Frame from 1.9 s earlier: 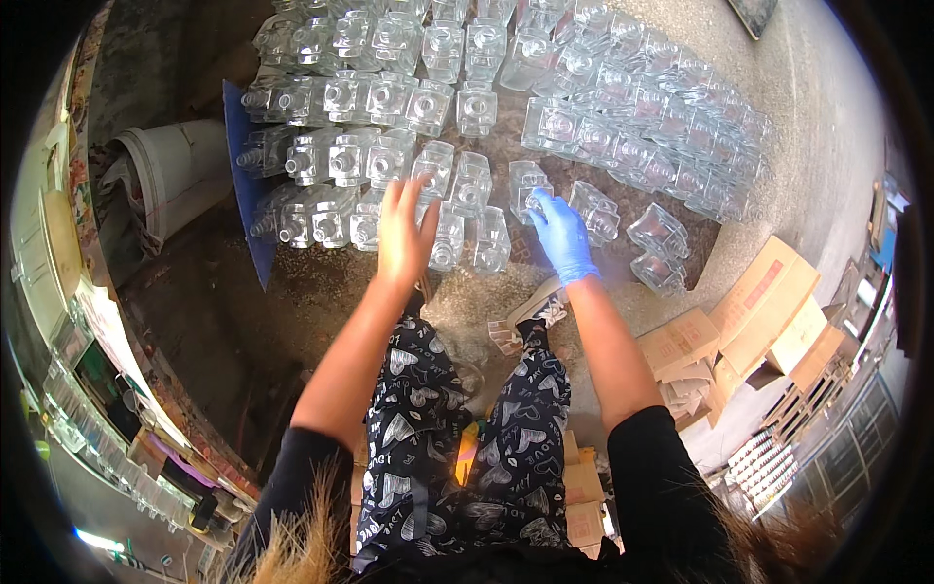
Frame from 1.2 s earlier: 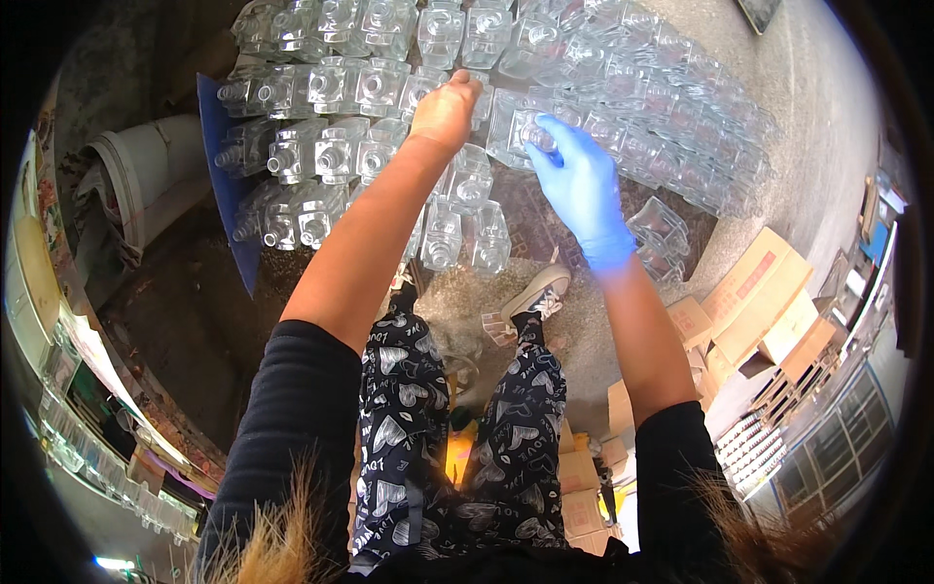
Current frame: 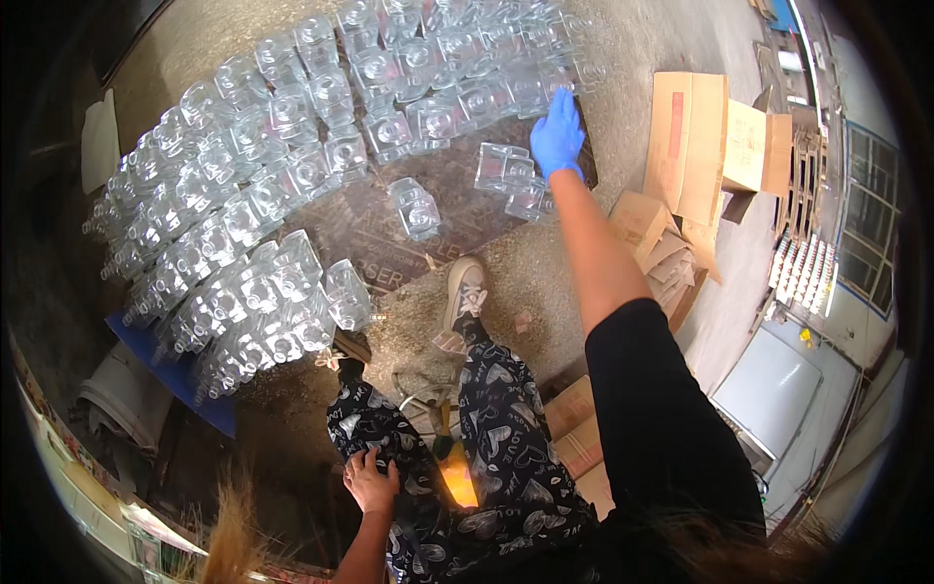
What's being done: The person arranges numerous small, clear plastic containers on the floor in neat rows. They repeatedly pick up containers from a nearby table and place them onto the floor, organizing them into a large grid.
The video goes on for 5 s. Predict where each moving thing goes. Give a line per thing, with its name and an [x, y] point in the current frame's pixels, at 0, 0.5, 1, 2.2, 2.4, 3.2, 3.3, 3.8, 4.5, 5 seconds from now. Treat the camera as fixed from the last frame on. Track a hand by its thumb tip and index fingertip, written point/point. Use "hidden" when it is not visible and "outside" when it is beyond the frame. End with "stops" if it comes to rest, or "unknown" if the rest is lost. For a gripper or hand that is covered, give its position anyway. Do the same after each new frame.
left hand: [391, 466]/[372, 452] [398, 457]/[384, 447] [399, 459]/[387, 449] [390, 462]/[383, 452] [389, 461]/[381, 450] [364, 446]/[356, 437] [363, 443]/[356, 436] [383, 442]/[378, 438] [399, 439]/[393, 435] [404, 441]/[398, 436]
right hand: [538, 117]/[556, 88] [498, 133]/[482, 94] [396, 175]/[368, 134] [184, 307]/[159, 289] [168, 309]/[147, 297] [273, 326]/[246, 299] [348, 249]/[337, 210] [549, 116]/[560, 88] [417, 168]/[407, 125] [330, 208]/[308, 175]

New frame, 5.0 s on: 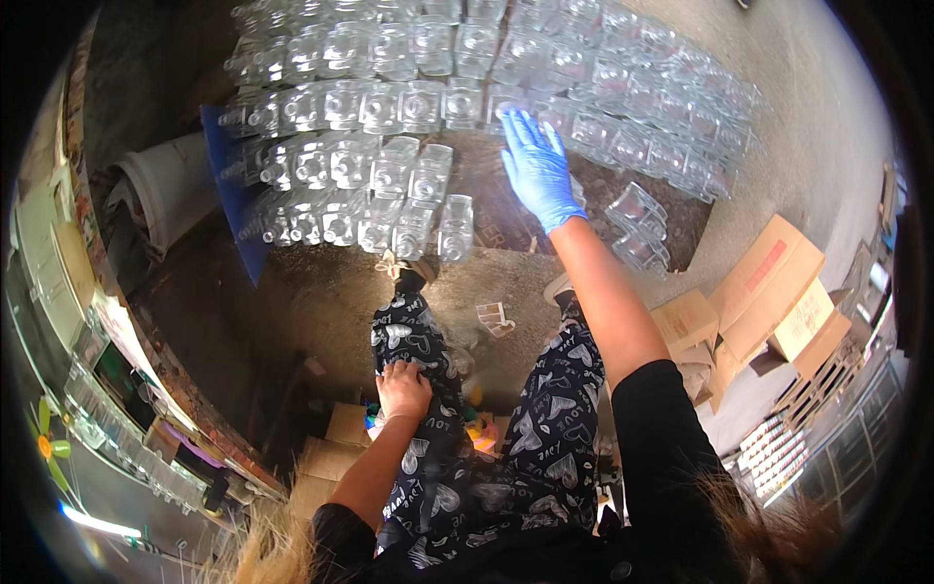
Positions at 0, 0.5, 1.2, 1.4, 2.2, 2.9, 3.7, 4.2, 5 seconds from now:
clear square glass bottle: [630, 146] hidden hidden hidden [652, 152] [659, 155] stops
clear square glass bottle: [664, 159] [664, 159] [664, 159] [664, 159] [664, 159] [680, 159] [690, 168] stops
clear square glass bottle: [692, 169] [692, 169] [692, 169] [692, 169] [692, 169] [692, 169] [698, 173] [697, 175] [711, 177]
left hand: [420, 378]/[415, 371] [418, 379]/[415, 370] [402, 376]/[401, 368] [403, 373]/[402, 366] [615, 172]/[628, 144] [632, 158]/[645, 135] [669, 176]/[679, 146] [574, 292]/[581, 256] [472, 377]/[459, 366]
right hand: [505, 152]/[506, 114] [415, 145]/[408, 108] [291, 169]/[272, 139] [339, 224]/[322, 190] [651, 163]/[662, 143] [680, 168]/[702, 152] [705, 182]/[718, 174] [698, 180]/[713, 167] [685, 136]/[696, 110]

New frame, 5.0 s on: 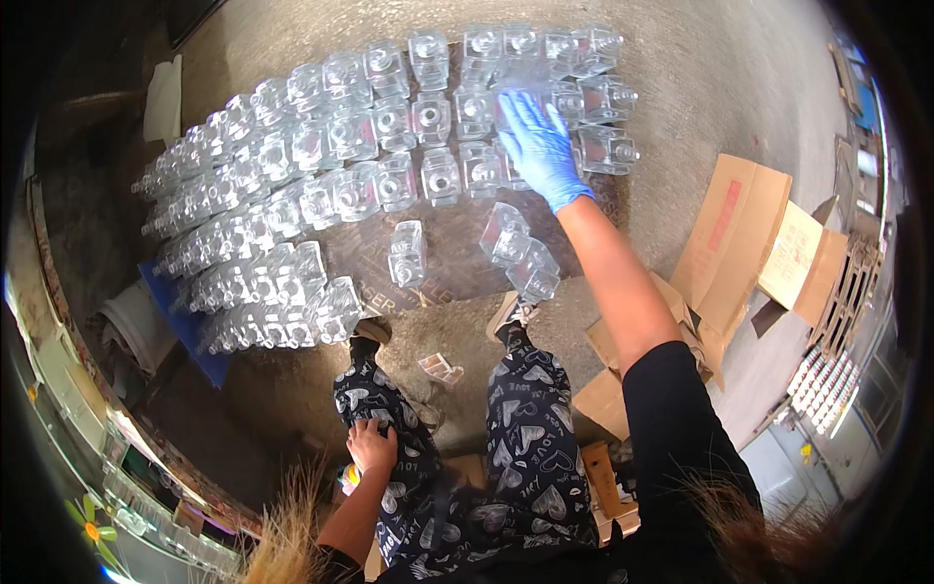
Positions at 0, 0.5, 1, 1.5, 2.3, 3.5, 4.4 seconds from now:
left hand: [390, 430]/[378, 422] [391, 431]/[381, 423] [384, 432]/[376, 424] [371, 432]/[365, 424] [348, 421]/[345, 413] [391, 428]/[380, 416] [385, 429]/[373, 418]
right hand: [506, 132]/[507, 96] [400, 153]/[393, 116] [310, 175]/[302, 145] [234, 211]/[222, 184] [226, 265]/[212, 235] [454, 75]/[461, 41] [263, 132]/[253, 104]

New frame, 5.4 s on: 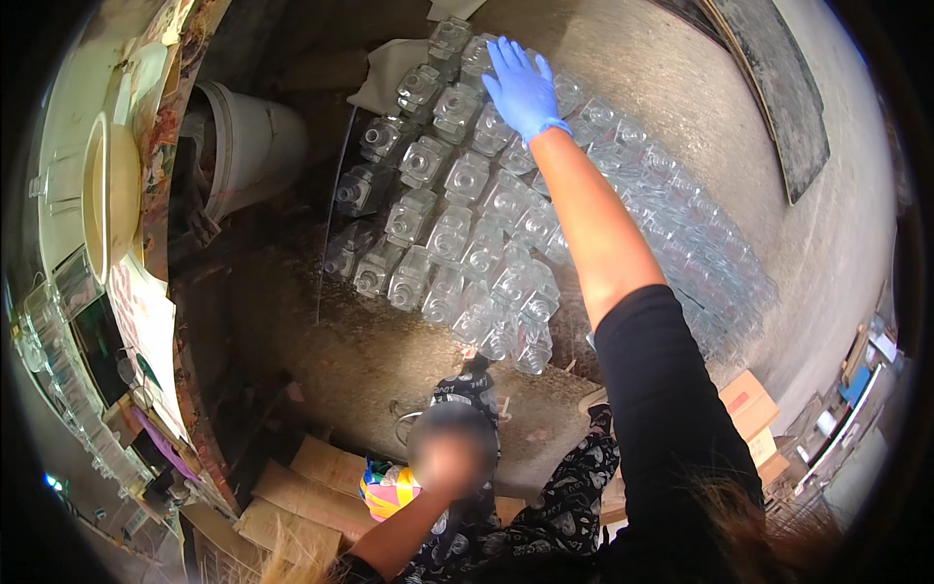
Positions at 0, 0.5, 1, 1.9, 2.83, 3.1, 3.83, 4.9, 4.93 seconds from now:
clear square glass bottle: [699, 221] [699, 221] [699, 221] [699, 221] [699, 221] [699, 221] [686, 208] [681, 198] [681, 198]
left hand: [472, 446]/[467, 437] [470, 445]/[466, 436] [474, 442]/[465, 435] [456, 437]/[452, 430] [638, 456]/[631, 446] [648, 441]/[639, 432] [684, 424]/[679, 409] [688, 411]/[682, 398] [688, 412]/[682, 398]

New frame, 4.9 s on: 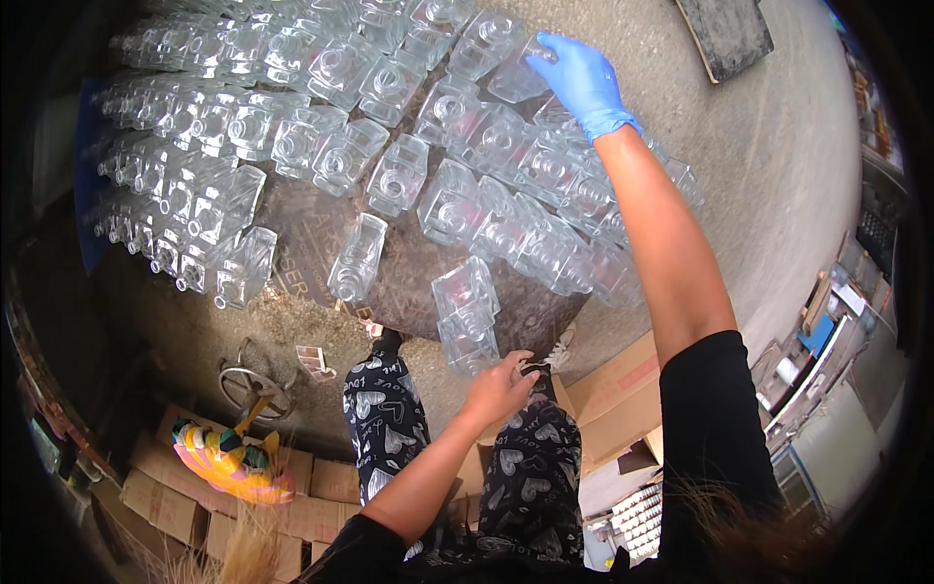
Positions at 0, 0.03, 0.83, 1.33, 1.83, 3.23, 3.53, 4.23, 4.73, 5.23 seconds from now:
clear square glass bottle: [555, 117] [555, 117] [557, 99] [565, 96] stops
clear square glass bottle: [624, 150] [624, 150] [624, 150] [624, 150] [582, 116] [631, 151] stops
clear square glass bottle: [688, 193] [688, 193] [688, 193] [688, 193] [688, 193] [688, 193] [676, 189] [654, 174] stops
clear square glass bottle: [626, 222] [626, 222] [626, 222] [626, 222] [626, 222] [626, 222] [626, 222] [630, 224] [664, 194] [679, 202]
right hand: [532, 57]/[543, 37] [531, 57]/[541, 37] [584, 93]/[592, 80] [598, 96]/[619, 63] [620, 121]/[623, 108] [658, 160]/[678, 141] [673, 180]/[681, 167] [649, 243]/[667, 217] [678, 198]/[687, 187] [634, 276]/[651, 250]

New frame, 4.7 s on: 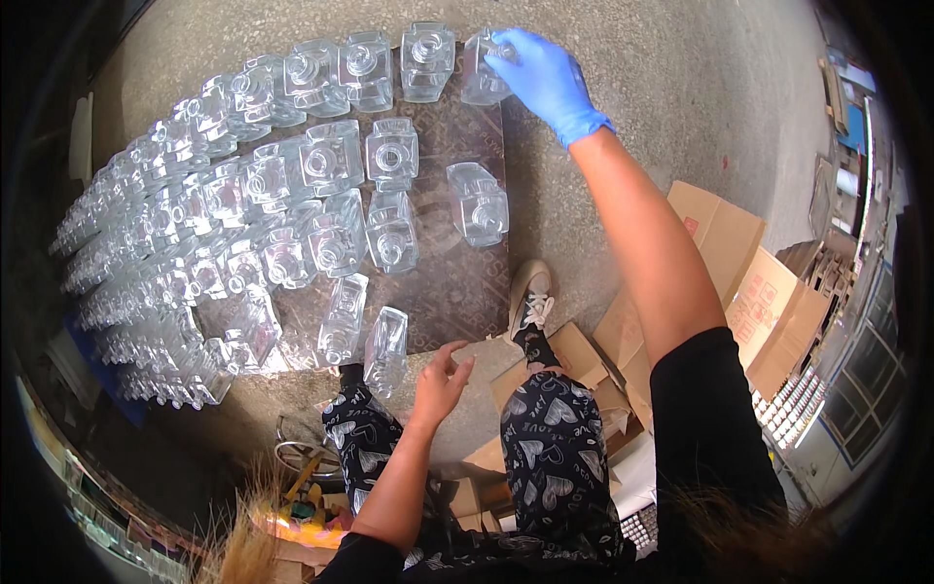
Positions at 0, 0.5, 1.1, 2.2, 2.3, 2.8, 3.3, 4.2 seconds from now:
clear square glass bottle: [391, 231] [391, 231] [391, 231] [391, 231] [391, 231] [391, 231] [487, 233] [505, 139]
clear square glass bottle: [479, 204] [479, 204] [479, 204] [452, 147] stops
right hand: [488, 59]/[498, 38] [485, 193]/[498, 145] [390, 171]/[384, 126] [456, 157]/[458, 136] [445, 148]/[448, 129] [398, 276]/[396, 228] [496, 248]/[504, 224] [388, 264]/[387, 234]

